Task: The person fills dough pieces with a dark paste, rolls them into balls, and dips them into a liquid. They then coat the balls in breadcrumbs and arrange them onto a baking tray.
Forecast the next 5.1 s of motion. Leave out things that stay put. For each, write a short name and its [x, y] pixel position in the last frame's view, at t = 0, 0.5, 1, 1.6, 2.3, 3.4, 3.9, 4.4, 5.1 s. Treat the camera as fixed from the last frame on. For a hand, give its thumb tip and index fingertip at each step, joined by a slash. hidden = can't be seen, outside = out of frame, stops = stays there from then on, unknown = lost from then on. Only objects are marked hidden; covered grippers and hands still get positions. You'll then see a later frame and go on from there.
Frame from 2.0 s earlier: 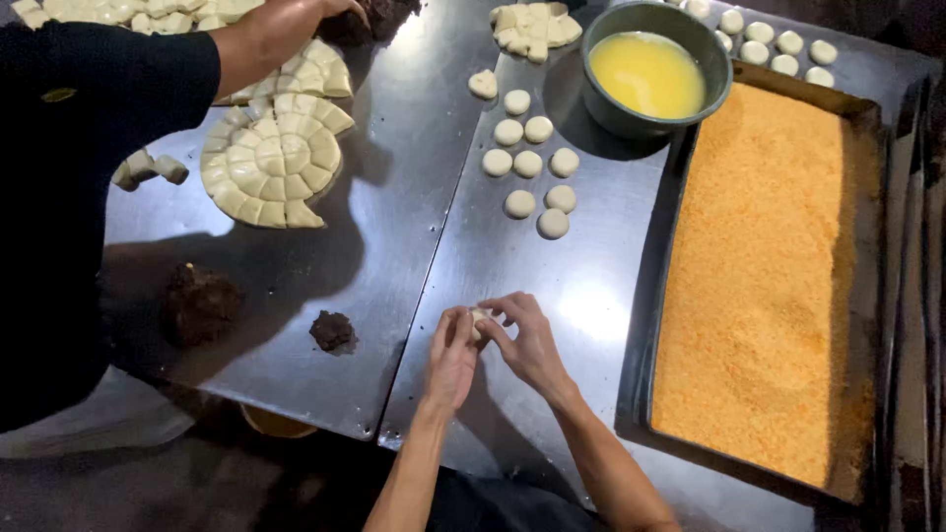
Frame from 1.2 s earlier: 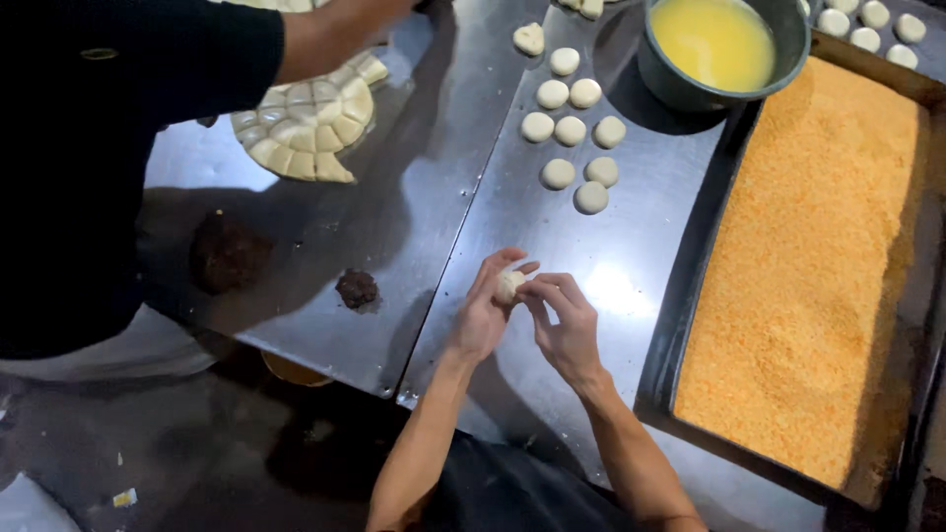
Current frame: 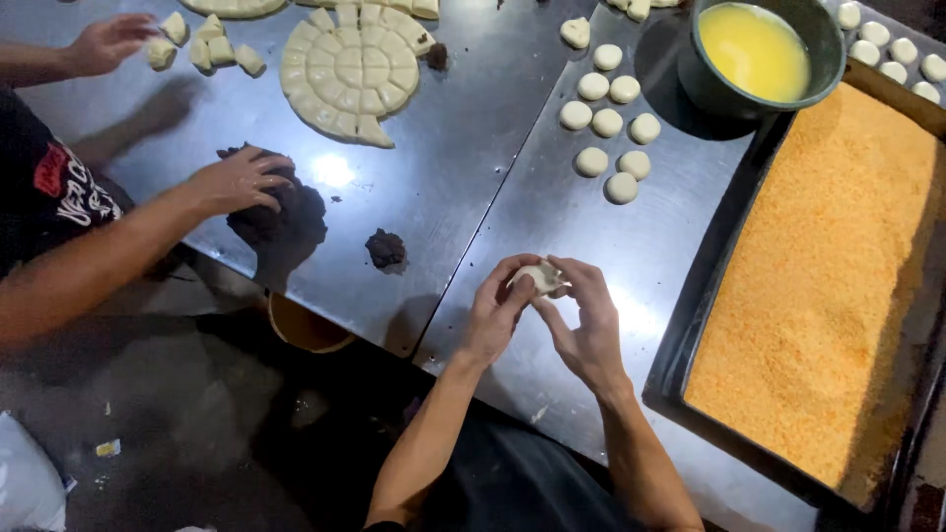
pale dough piece: [538, 278] [539, 284] [558, 297] [558, 310] [558, 323] [541, 151] stops
pale dough piece: [374, 133] [374, 133] [374, 133] [374, 133] [374, 133] [366, 129] [413, 158] [430, 257] [360, 294]
left hand: [526, 278]/[537, 262] [529, 274]/[543, 269] [553, 292]/[555, 273] [418, 334]/[423, 320] [397, 339]/[410, 330] [301, 289]/[314, 285] [333, 253]/[344, 249] [433, 272]/[431, 257] [363, 293]/[371, 291]
right hand: [537, 301]/[551, 267] [542, 297]/[541, 277] [571, 303]/[573, 294] [542, 273]/[555, 274] [557, 322]/[562, 313] [367, 116]/[368, 119] [420, 159]/[423, 165] [435, 269]/[433, 263] [363, 240]/[349, 221]

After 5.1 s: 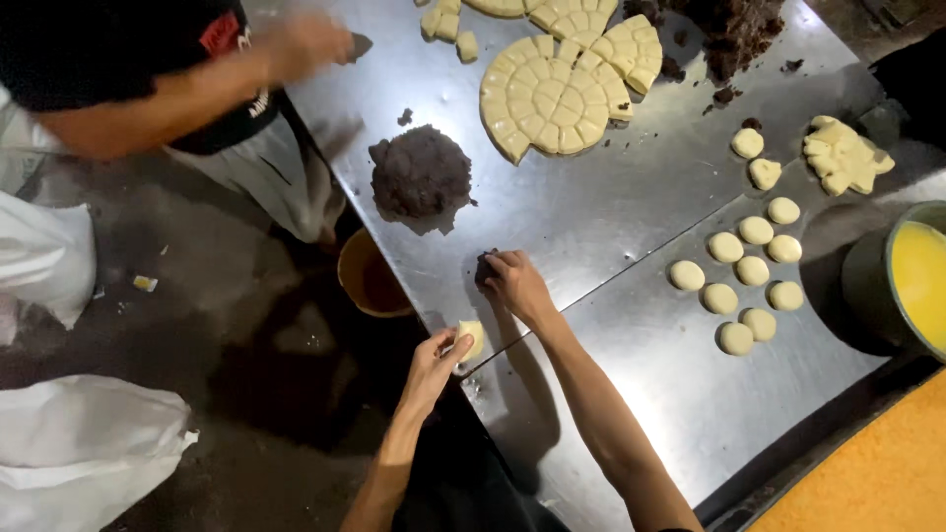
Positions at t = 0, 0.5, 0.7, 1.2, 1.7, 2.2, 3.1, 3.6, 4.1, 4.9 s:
pale dough piece: [469, 340] [482, 307] [522, 308] [571, 345] [589, 375] [618, 389] [623, 405] [620, 438] [674, 457] [689, 493]
pinch of dark paste: hidden [531, 273] [531, 294] [566, 337] [587, 357] [609, 379] hidden hidden hidden hidden
left hand: [468, 338]/[471, 334] [468, 306]/[472, 304] [508, 298]/[516, 304] [553, 332]/[558, 323] [574, 361]/[580, 355] [587, 371]/[601, 355] [599, 382]/[603, 373] [601, 407]/[605, 405] [643, 415]/[661, 413] [663, 453]/[673, 448]
right hand: [489, 280]/[487, 256] [547, 274]/[536, 267] [540, 302]/[538, 286] [565, 376]/[583, 321] [595, 376]/[599, 360] [623, 383]/[625, 373] [621, 415]/[625, 396] [612, 436]/[631, 425] [657, 462]/[679, 447] [670, 493]/[691, 485]

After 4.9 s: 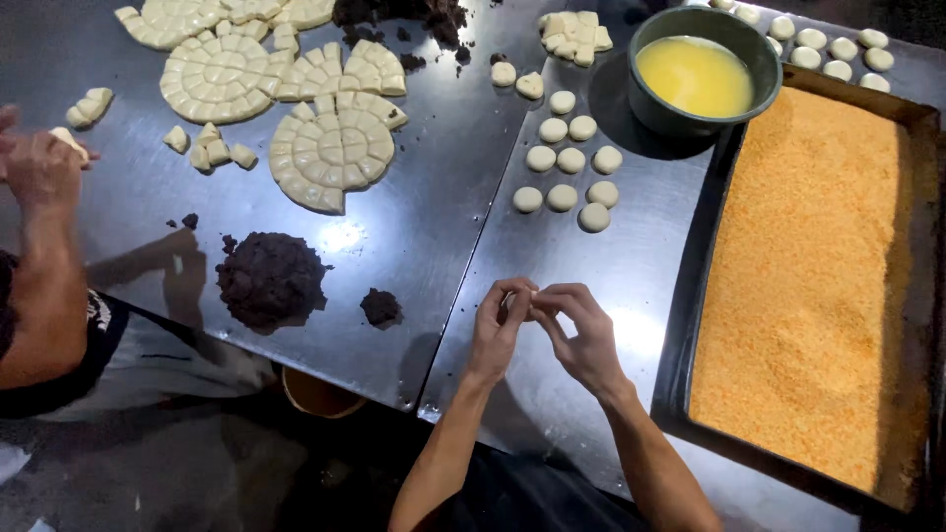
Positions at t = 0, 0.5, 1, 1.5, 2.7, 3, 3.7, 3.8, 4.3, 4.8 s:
pale dough piece: [529, 300] [538, 317] [552, 330] hidden [503, 183] [489, 134] stops
pale dough piece: [333, 201] [333, 201] [333, 201] [333, 201] [333, 201] [333, 201] [333, 201] [333, 201] [311, 201] [300, 205]
left hand: [523, 295]/[531, 287] [540, 321]/[551, 306] [528, 332]/[519, 304] [412, 357]/[415, 344] [337, 382]/[346, 370] [328, 361]/[336, 352] [352, 354]/[363, 343] [345, 359]/[352, 348] [326, 200]/[326, 210] [310, 188]/[305, 219]
right hand: [534, 313]/[536, 296] [552, 332]/[552, 314] [556, 334]/[558, 327] [535, 303]/[550, 300] [493, 183]/[503, 176] [485, 164]/[487, 149] [391, 315]/[383, 295] [399, 319]/[390, 310] [480, 329]/[476, 323] [485, 317]/[482, 312]

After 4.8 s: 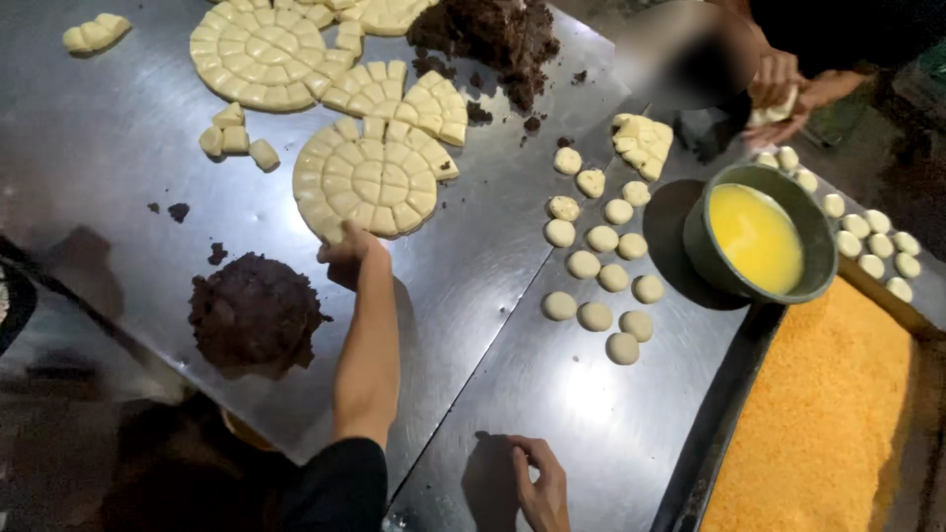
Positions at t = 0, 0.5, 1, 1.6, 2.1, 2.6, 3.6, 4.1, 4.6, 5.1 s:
pale dough piece: [338, 233] [479, 435] [351, 512] [361, 470] [517, 444] [573, 455] [561, 477] [536, 462] [513, 449] [540, 496]
pinch of dark paste: hidden hidden [385, 399] [421, 399] [518, 435] hidden hidden hidden hidden hidden
left hand: [354, 215]/[335, 245] [474, 425]/[476, 407] [359, 498]/[359, 491] [359, 469]/[370, 455] [503, 435]/[517, 424] [557, 449]/[567, 442] [553, 450]/[558, 433] unknown
right hand: [517, 448]/[513, 438] [509, 428]/[489, 415] [385, 417]/[384, 383] [429, 398]/[417, 388] [540, 470]/[536, 433] [589, 484]/[594, 458] [591, 529]/[590, 512] unknown

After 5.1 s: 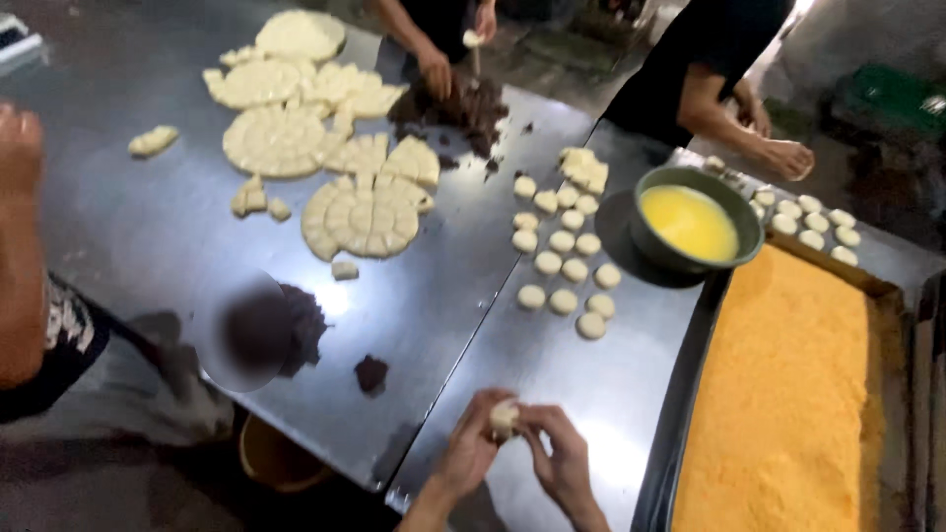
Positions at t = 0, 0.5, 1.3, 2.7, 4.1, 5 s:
pale dough piece: [504, 418] [502, 409] [519, 418] [556, 443] [541, 280] [523, 268]
pale dough piece: [344, 270] [344, 270] [344, 270] [344, 270] [344, 270] [439, 296]
left hand: [483, 410]/[503, 403] [494, 401]/[500, 400] [524, 410]/[533, 409] [465, 422]/[465, 403] [400, 412]/[410, 404] [448, 311]/[441, 298]
right hand: [523, 431]/[523, 421] [502, 426]/[506, 408] [535, 430]/[536, 417] [574, 421]/[580, 417] [546, 298]/[553, 277] [504, 391]/[503, 380]

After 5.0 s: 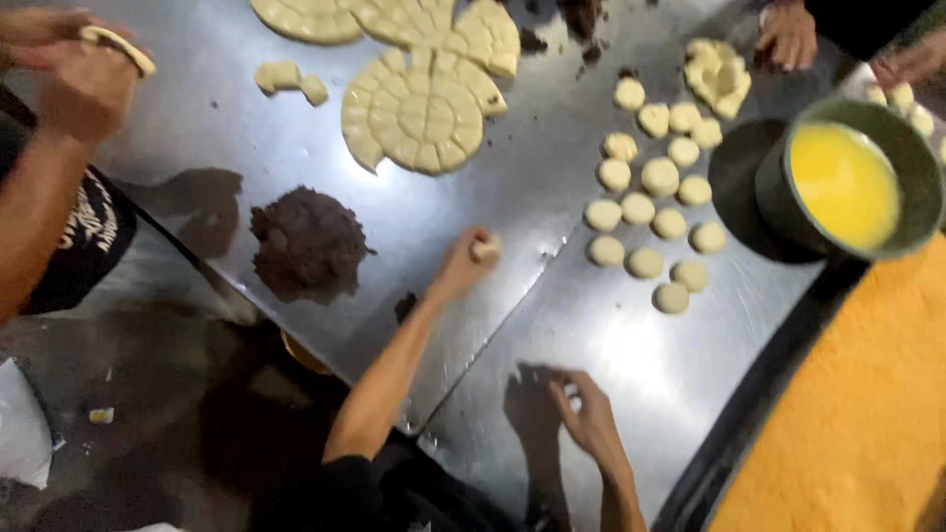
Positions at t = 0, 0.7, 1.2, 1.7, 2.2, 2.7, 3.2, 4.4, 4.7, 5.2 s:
pale dough piece: [485, 248] [407, 442] [315, 483] [335, 418] [491, 410] [589, 448] [593, 481] outside outside outside
pinch of dark paste: hidden hidden hidden [431, 320] [500, 369] hidden hidden hidden hidden hidden
left hand: [494, 260]/[487, 240] [423, 412]/[421, 398] [346, 439]/[351, 419] [356, 391]/[369, 375] [489, 369]/[503, 359] [548, 394]/[559, 377] [544, 422]/[556, 399] [558, 461]/[562, 453] [543, 467]/[560, 456] [558, 474]/[564, 458]
right hand: [554, 385]/[554, 367] [440, 390]/[437, 370] [399, 331]/[398, 306] [440, 320]/[430, 310] [519, 404]/[514, 375] [569, 434]/[576, 406] [575, 467]/[573, 438] [565, 487]/[567, 472] [565, 506]/[566, 488] [565, 504]/[571, 488]

